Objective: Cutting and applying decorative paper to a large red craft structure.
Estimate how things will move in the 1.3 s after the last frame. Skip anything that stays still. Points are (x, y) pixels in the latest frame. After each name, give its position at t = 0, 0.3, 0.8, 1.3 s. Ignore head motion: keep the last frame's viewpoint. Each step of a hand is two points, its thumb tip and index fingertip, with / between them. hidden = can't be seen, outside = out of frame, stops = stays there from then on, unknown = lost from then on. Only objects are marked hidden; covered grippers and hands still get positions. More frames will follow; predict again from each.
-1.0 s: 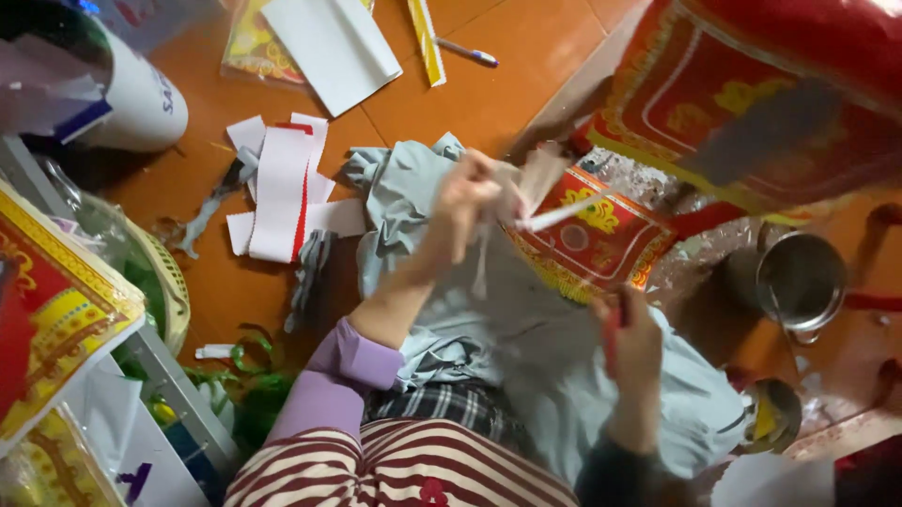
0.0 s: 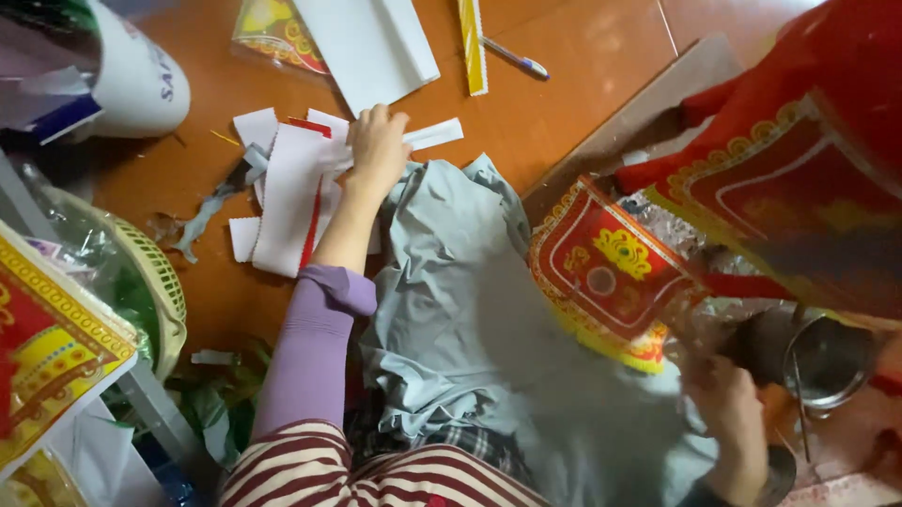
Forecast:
white paper strip: (397, 145) (377, 146) (386, 143) (395, 155)
red-handled scissors: (693, 352) (716, 361) (729, 376) (710, 358)
left hand: (409, 148)/(404, 125) (444, 139)/(442, 125) (456, 126)/(447, 124) (446, 135)/(434, 132)
right hand: (683, 377)/(698, 353) (715, 385)/(716, 366) (724, 403)/(734, 394) (698, 390)/(718, 374)

